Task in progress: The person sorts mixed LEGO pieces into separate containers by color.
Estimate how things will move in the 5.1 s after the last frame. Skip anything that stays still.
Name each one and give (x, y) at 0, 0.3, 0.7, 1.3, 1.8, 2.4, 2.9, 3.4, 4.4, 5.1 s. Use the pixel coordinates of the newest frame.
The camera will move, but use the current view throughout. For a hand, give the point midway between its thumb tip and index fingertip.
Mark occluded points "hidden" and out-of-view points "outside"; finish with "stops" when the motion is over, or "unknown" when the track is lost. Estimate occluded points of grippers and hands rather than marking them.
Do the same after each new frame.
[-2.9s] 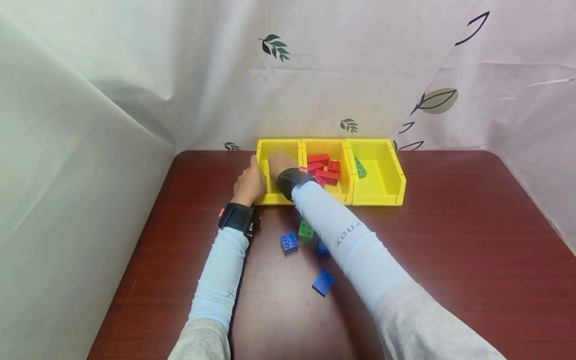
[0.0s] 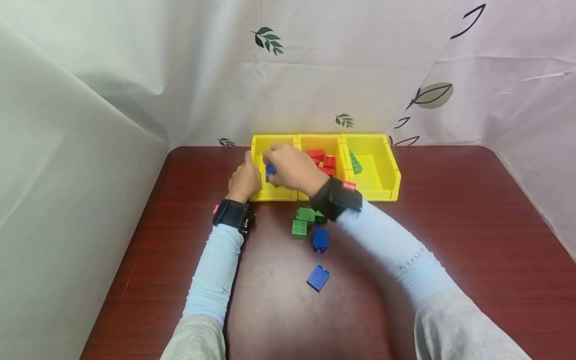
blue square brick: (320, 240) (320, 240) (320, 240) (320, 240) (320, 240) (318, 240) (322, 249) (322, 248) (270, 160) (269, 162)
right hand: (268, 172) (267, 160) (268, 160) (267, 160) (267, 162) (313, 242) (316, 250) (316, 251) (268, 163) (267, 166)

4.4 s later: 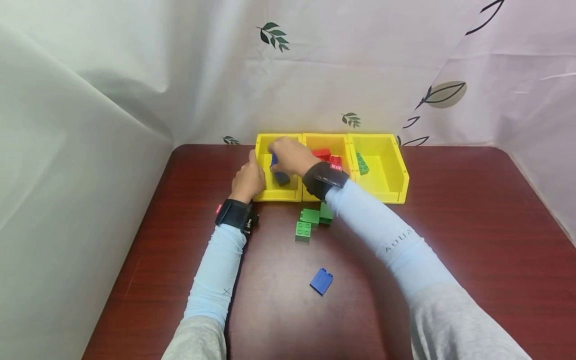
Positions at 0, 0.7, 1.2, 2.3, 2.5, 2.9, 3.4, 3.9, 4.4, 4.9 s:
thin blue brick: (321, 281) (321, 281) (321, 281) (320, 284) (318, 284) (318, 284) (316, 287) (309, 281) (296, 187) (278, 152)
right hand: (272, 163) (271, 167) (270, 171) (320, 300) (322, 294) (317, 290) (318, 290) (310, 286) (293, 195) (277, 154)

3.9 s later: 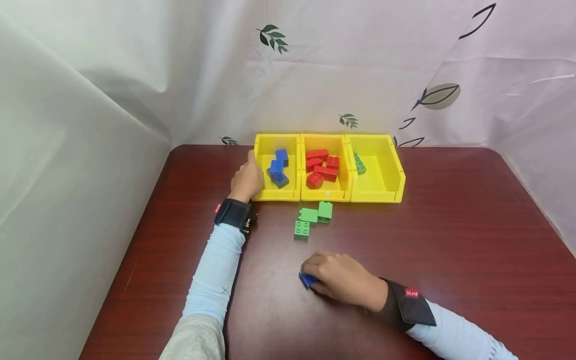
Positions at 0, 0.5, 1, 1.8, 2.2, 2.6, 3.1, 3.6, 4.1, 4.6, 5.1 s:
thin blue brick: (308, 279) (295, 186) (277, 152) (274, 161) stops
green square brick: (301, 230) (301, 230) (301, 230) (301, 230) (301, 230) (301, 230) (300, 228) (302, 245) (305, 253) (307, 250) (353, 182)
right hand: (308, 283) (291, 194) (275, 154) (273, 164) (273, 166) (268, 163) (290, 224) (302, 250) (305, 257) (307, 254) (351, 185)

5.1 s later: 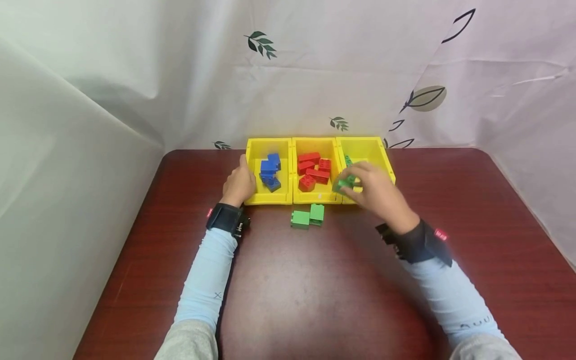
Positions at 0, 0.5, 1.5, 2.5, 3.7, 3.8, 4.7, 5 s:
green square brick: (343, 184) (354, 154) (351, 150) (367, 155) stops
green brick: (301, 219) (301, 219) (301, 219) (297, 222) (313, 192) (327, 173) (355, 154) (351, 158)
right hand: (342, 187) (357, 151) (353, 148) (294, 226) (309, 197) (323, 178) (356, 152) (353, 157)

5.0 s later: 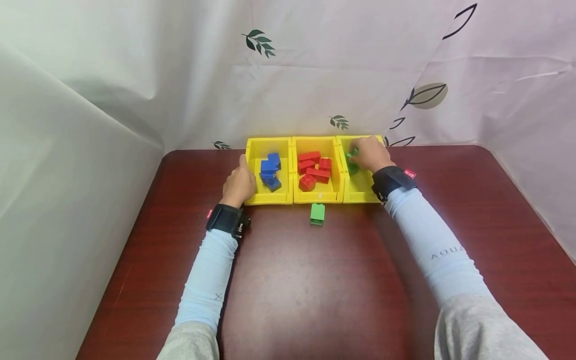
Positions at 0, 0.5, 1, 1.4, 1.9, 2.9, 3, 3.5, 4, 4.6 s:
green brick: (317, 214) (317, 214) (317, 214) (317, 214) (316, 217) (319, 220) (324, 210) (359, 146) stops
right hand: (354, 156) (354, 157) (356, 148) (321, 191) (316, 219) (316, 221) (319, 211) (356, 147) stops

